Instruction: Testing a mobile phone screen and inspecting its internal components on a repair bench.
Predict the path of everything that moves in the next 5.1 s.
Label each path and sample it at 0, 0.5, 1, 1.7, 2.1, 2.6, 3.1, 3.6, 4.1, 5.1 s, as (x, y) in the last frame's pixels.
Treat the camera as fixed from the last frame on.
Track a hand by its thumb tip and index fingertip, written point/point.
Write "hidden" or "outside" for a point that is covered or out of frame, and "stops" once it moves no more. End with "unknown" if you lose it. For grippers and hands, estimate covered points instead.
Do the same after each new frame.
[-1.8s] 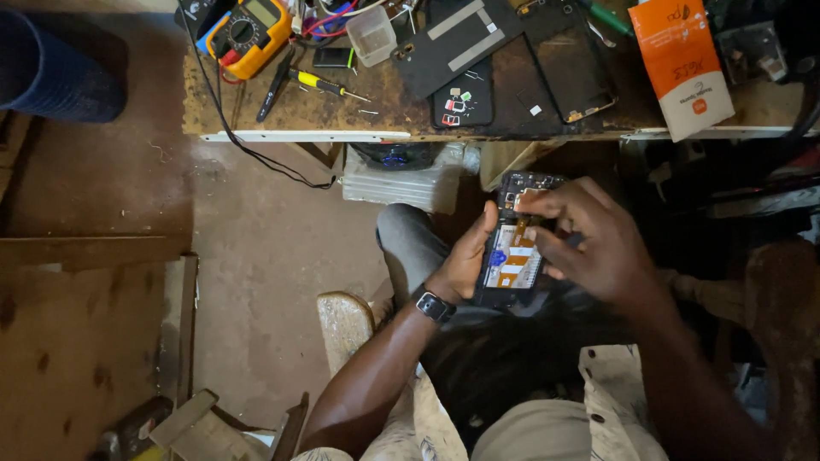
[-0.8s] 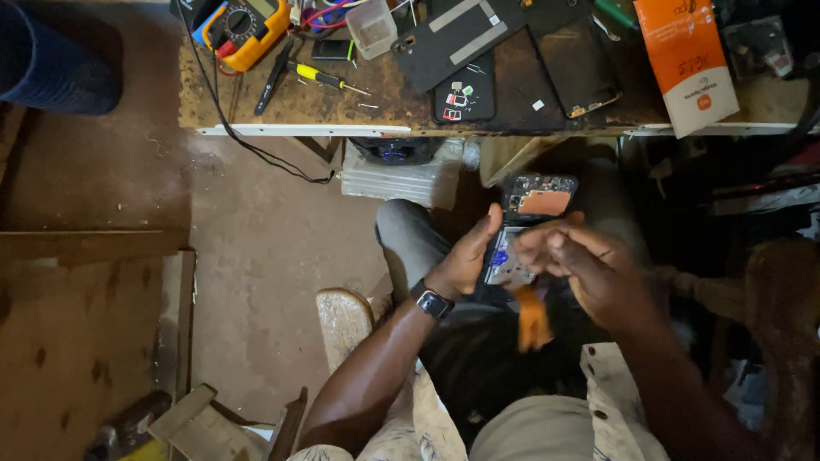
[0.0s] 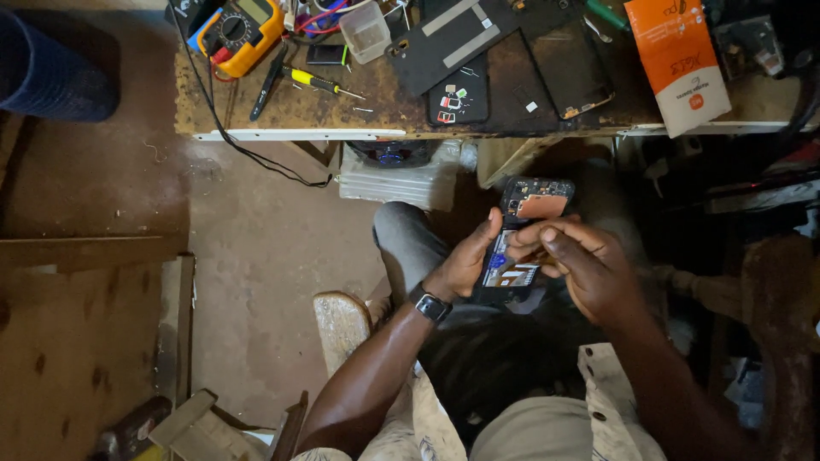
left hand: (500, 204)/(535, 232) (498, 207)/(541, 224) (504, 219)/(545, 230) (504, 212)/(548, 226) (496, 205)/(552, 212) (486, 207)/(565, 230) (497, 214)/(563, 238) (502, 218)/(546, 228) (504, 219)/(544, 227) (500, 205)/(556, 209)
right hand: (542, 232)/(520, 235) (544, 235)/(520, 234) (583, 206)/(552, 202) (576, 207)/(552, 203) (589, 211)/(563, 198) (593, 214)/(565, 205) (586, 207)/(559, 193) (572, 193)/(554, 183) (567, 194)/(553, 185) (579, 201)/(574, 196)

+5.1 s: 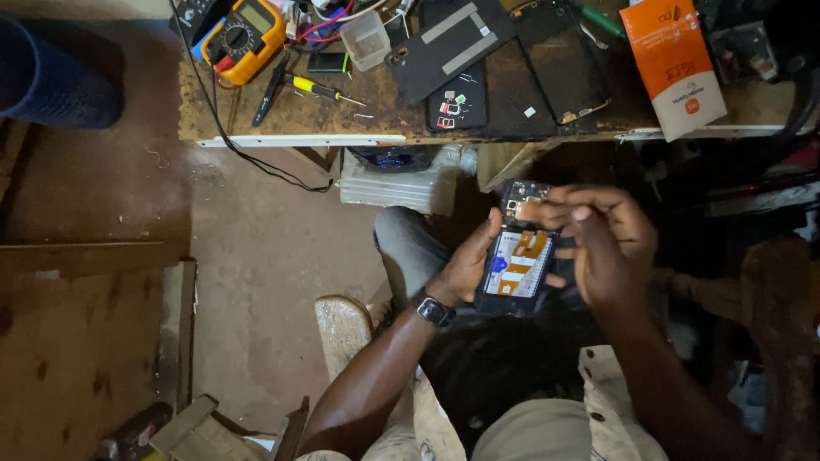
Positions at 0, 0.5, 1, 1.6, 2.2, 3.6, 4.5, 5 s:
left hand: (503, 209)/(559, 214) (520, 230)/(538, 235) (541, 253)/(543, 245) (541, 253)/(550, 241) (543, 254)/(555, 240) (539, 241)/(547, 231) (532, 243)/(533, 247) (536, 248)/(543, 242)
right hand: (581, 206)/(576, 201) (543, 234)/(574, 177) (545, 236)/(570, 175) (550, 231)/(563, 191) (552, 232)/(561, 192) (541, 230)/(549, 190) (537, 222)/(552, 184) (535, 223)/(542, 199)

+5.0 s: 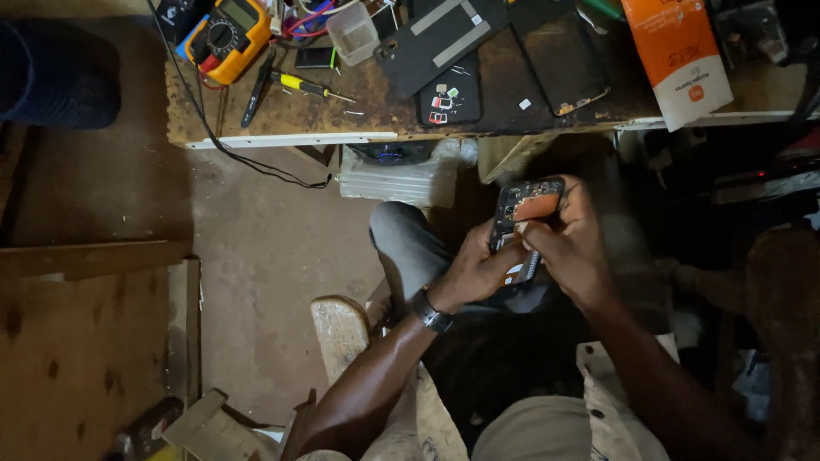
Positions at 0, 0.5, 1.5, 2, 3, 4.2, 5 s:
smartphone with its back cover removed: (523, 234) (524, 235) (482, 237) (489, 233) (494, 231) (503, 215) (513, 209)
left hand: (528, 245)/(534, 239) (527, 245)/(540, 239) (460, 203)/(484, 197) (483, 209)/(487, 196) (502, 208)/(488, 199) (466, 195)/(485, 169) (525, 217)/(490, 168)
right hand: (527, 220)/(534, 195) (529, 220)/(537, 194) (511, 254)/(508, 242) (511, 241)/(504, 229) (522, 232)/(516, 231) (511, 257)/(514, 210) (528, 228)/(527, 209)

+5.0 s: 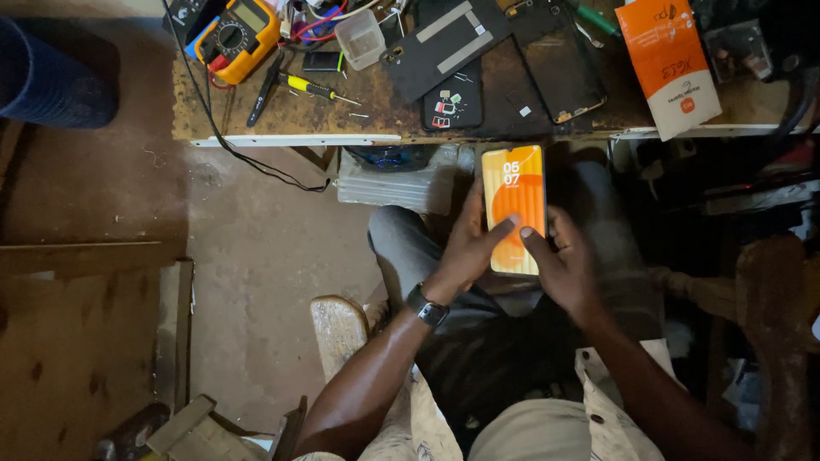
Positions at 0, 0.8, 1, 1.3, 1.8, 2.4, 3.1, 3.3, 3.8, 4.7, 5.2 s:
smartphone with its back cover removed: (515, 210) (516, 220) (516, 218) (519, 221) (519, 221) (517, 220) (511, 207) (512, 208) (511, 206) (496, 200) (516, 215)
left hand: (527, 217)/(493, 171) (535, 260)/(512, 183) (534, 256)/(509, 180) (538, 256)/(511, 184) (540, 256)/(513, 179) (535, 257)/(508, 179) (505, 206)/(489, 174) (492, 203)/(488, 174) (470, 210)/(489, 177) (458, 200)/(465, 175) (478, 213)/(486, 181)
right hand: (529, 230)/(528, 211) (540, 226)/(533, 230) (539, 231)/(536, 227) (542, 231)/(533, 235) (540, 239)/(543, 230) (540, 236)/(542, 227) (520, 225)/(531, 192) (503, 247)/(538, 182) (506, 251)/(535, 188) (496, 268)/(523, 206) (536, 178)/(547, 143)

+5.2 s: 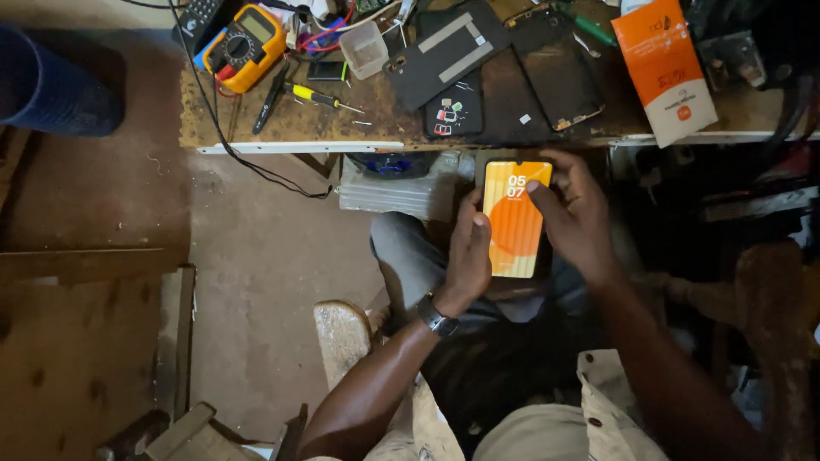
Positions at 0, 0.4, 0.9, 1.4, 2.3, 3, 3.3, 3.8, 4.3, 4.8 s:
smartphone with its back cover removed: (515, 218) (503, 206) (502, 209) (506, 208) (504, 210) (515, 234) (514, 233) (516, 234) (515, 231) (506, 215)
left hand: (478, 216)/(485, 185) (471, 209)/(475, 182) (468, 210)/(470, 184) (469, 212)/(481, 181) (467, 204)/(469, 179) (532, 256)/(516, 190) (525, 252)/(506, 182) (544, 261)/(508, 181) (543, 254)/(509, 184) (487, 201)/(489, 178)
right hand: (534, 181)/(544, 148) (503, 234)/(521, 182) (506, 228)/(514, 195) (521, 211)/(519, 186) (501, 253)/(522, 181) (540, 233)/(532, 227) (540, 234)/(533, 224) (542, 241)/(539, 233) (545, 233)/(540, 224) (508, 267)/(539, 201)

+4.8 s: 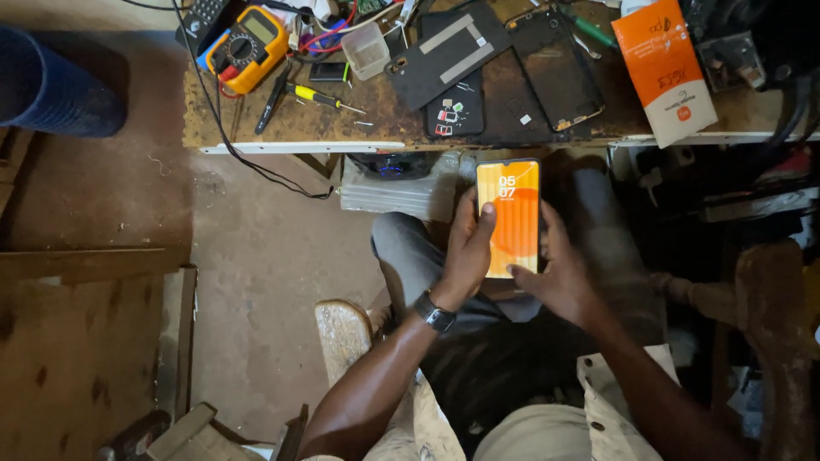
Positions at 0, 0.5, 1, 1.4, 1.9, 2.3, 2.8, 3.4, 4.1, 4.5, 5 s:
smartphone with its back cover removed: (509, 219) (510, 216) (493, 227) (511, 237) (515, 246) (514, 243) (515, 245) (512, 247) (514, 248) stops
left hand: (489, 205)/(492, 182) (473, 209)/(486, 181) (466, 199)/(518, 209) (483, 212)/(537, 221) (491, 217)/(542, 233) (489, 214)/(541, 232) (495, 215)/(542, 226) (497, 216)/(547, 236) (503, 218)/(544, 235) (493, 212)/(537, 224) (530, 260)/(538, 241)
right hand: (510, 270)/(541, 205) (507, 273)/(538, 198) (514, 257)/(511, 230) (539, 237)/(542, 225) (542, 240)/(546, 223) (541, 242)/(552, 220) (532, 240)/(535, 220) (535, 243)/(539, 219) (532, 238)/(537, 226) (526, 253)/(531, 241) (552, 288)/(535, 283)

